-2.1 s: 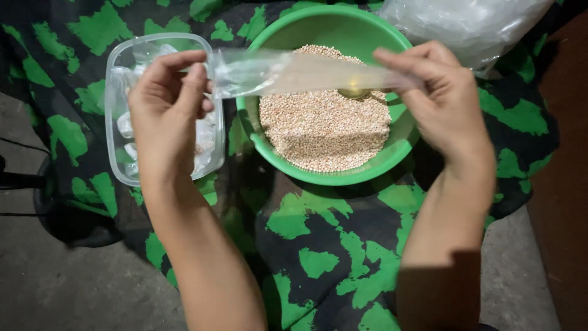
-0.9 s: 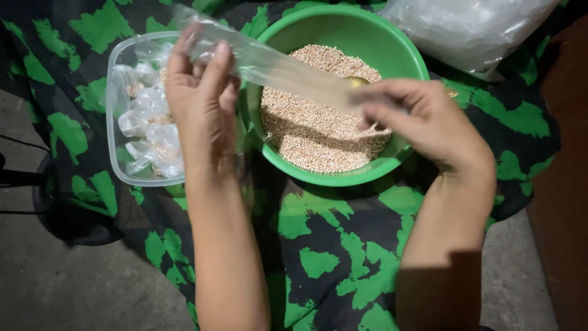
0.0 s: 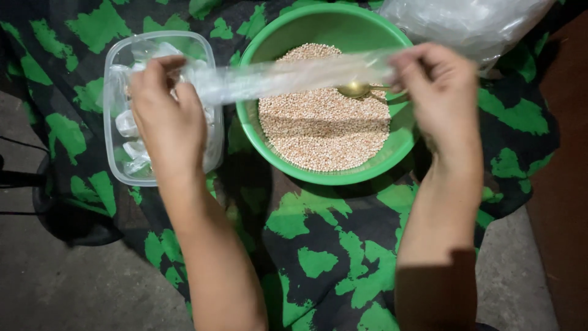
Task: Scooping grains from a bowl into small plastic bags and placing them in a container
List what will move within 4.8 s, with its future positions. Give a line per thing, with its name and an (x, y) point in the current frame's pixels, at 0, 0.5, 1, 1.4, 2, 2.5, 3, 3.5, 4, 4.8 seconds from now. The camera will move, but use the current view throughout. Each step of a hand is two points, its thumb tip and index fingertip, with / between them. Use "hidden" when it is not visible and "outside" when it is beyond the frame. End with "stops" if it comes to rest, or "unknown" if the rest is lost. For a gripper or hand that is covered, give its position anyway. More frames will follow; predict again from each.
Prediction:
gold metal spoon: (386, 88) (386, 88) (380, 77) (371, 65) (340, 67) (381, 67) (438, 81) (451, 98) (469, 96) (446, 80)
small clear plastic bag: (289, 76) (264, 120) (242, 115) (242, 115) (243, 116) (243, 115) (269, 112) (301, 128) (301, 120) (301, 116)
left hand: (180, 87)/(180, 57) (314, 86)/(306, 100) (278, 63)/(278, 89) (272, 60)/(275, 90) (272, 61)/(275, 88) (280, 64)/(277, 100) (312, 84)/(298, 119) (340, 139)/(344, 133) (352, 128)/(357, 114) (342, 121)/(346, 106)
right hand: (394, 63)/(391, 57) (408, 59)/(412, 50) (408, 78)/(416, 57) (404, 49)/(398, 46) (372, 60)/(358, 58) (456, 40)/(431, 44) (549, 38)/(505, 55) (585, 43)/(519, 64) outside/(573, 83) outside/(530, 61)

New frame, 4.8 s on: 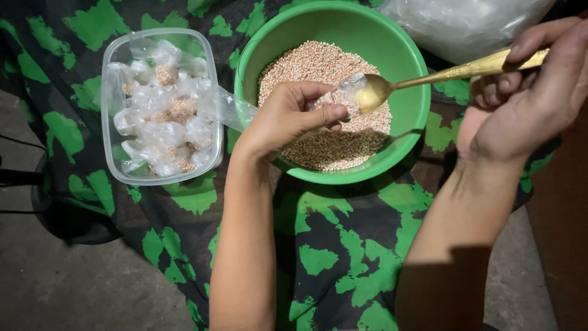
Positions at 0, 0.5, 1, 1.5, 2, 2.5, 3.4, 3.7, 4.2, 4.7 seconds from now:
gold metal spoon: (446, 74) (452, 62) (386, 93) stops
small clear plastic bag: (299, 112) (291, 88) (308, 97) (403, 94) (439, 77) (428, 67) (340, 90) (340, 81) (328, 66) (322, 74)
left hand: (341, 117)/(345, 101) (335, 71)/(333, 55) (357, 79)/(357, 63) (362, 115)/(370, 101) (362, 109)/(370, 119) (358, 109)/(359, 124) (319, 73)/(323, 59) (335, 88)/(333, 64) (327, 79)/(325, 63) (321, 92)/(327, 87)
right hand: outside/(532, 55) (566, 43)/(530, 46) (393, 67)/(399, 43) (473, 37)/(508, 36) (484, 74)/(503, 54) (358, 79)/(354, 84) (353, 123)/(342, 111) (350, 91)/(359, 55) (336, 81)/(342, 77) (362, 66)/(368, 68)

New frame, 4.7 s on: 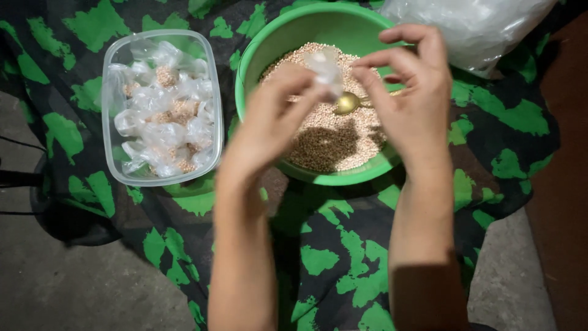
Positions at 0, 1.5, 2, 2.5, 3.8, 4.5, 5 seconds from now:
small clear plastic bag: (323, 74) (161, 60) hidden hidden hidden hidden hidden
small clear plastic bag: hidden hidden hidden hidden (290, 68) (297, 69) (215, 90)
left hand: (322, 91)/(328, 86) (167, 73)/(162, 68) (184, 64)/(182, 59) (245, 63)/(244, 57) (169, 39)/(166, 42) (295, 75)/(267, 9) (57, 62)/(73, 50)

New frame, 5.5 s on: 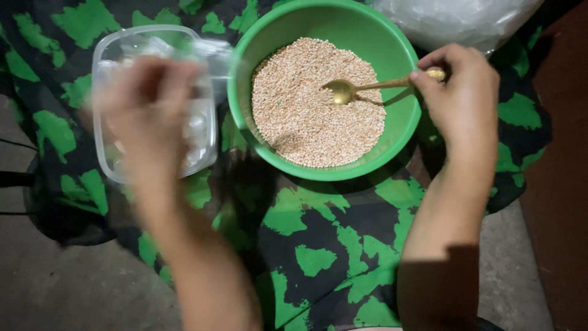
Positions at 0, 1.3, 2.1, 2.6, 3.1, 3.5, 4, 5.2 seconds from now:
gold metal spoon: (386, 85) (400, 67) (421, 76) (449, 70) (398, 80) (382, 90) (376, 97) (376, 97)
small clear plastic bag: (198, 63) (239, 114) (290, 121) (286, 121) (300, 94) (313, 36) (370, 33) (385, 54)
left hand: (179, 62)/(170, 64) (278, 69)/(279, 91) (328, 88)/(323, 115) (332, 121)/(334, 106) (311, 51)/(311, 40) outside (375, 38)/(364, 10) (327, 76)/(322, 71)
right hand: (415, 82)/(423, 69) (479, 34)/(462, 38) (521, 20)/(483, 41) (571, 24)/(519, 40) (465, 40)/(446, 47) (420, 64)/(429, 60) (365, 82)/(385, 3) (459, 39)/(459, 30)

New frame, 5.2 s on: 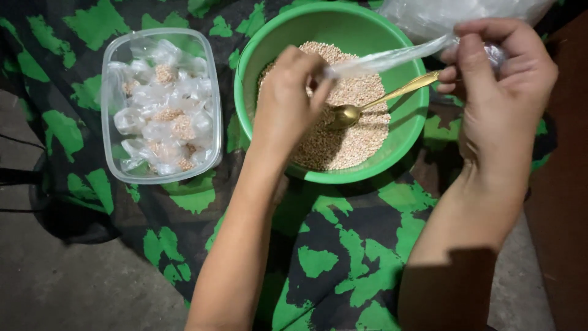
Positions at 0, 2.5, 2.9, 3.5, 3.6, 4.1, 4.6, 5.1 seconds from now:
small clear plastic bag: (386, 60) (157, 70) stops
small clear plastic bag: hidden hidden hidden (325, 88) (304, 73) (282, 95) (289, 50) (157, 73)
small clear plastic bag: hidden hidden hidden (349, 114) (365, 105) (331, 135) (323, 126) (327, 140)
left hand: (329, 80)/(324, 74) (165, 43)/(151, 41) (245, 45)/(219, 7) (305, 85)/(310, 83) (285, 75)/(291, 73) (275, 56)/(288, 31) (268, 36)/(267, 20) (135, 30)/(136, 39)

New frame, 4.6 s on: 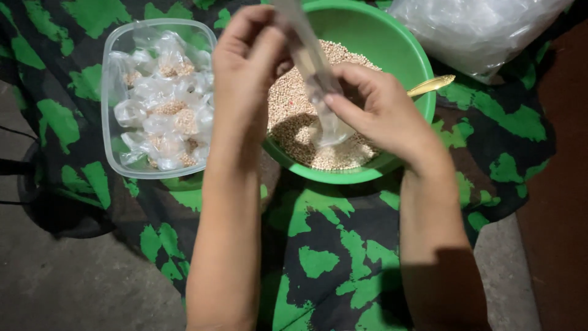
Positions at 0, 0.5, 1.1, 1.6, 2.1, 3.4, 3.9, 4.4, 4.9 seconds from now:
small clear plastic bag: (303, 46) (171, 63) (269, 86) (266, 93) (301, 84) (300, 62) (297, 59) (284, 68) (250, 94)
small clear plastic bag: (333, 124) (333, 139) (324, 35) stops
left hand: (284, 31)/(284, 15) (151, 17)/(150, 26) (286, 72)/(279, 73) (301, 76)/(294, 74) (268, 95)/(248, 92) (196, 19)/(195, 25) (195, 15)/(195, 25) (174, 29)/(164, 24) (300, 115)/(317, 32)
right hand: (330, 105)/(318, 88) (336, 144)/(325, 134) (353, 54)/(351, 62) (345, 85)/(351, 72) (405, 34)/(403, 40) (395, 49)/outside (383, 67)/outside (371, 76)/(417, 0) (336, 72)/(341, 24)

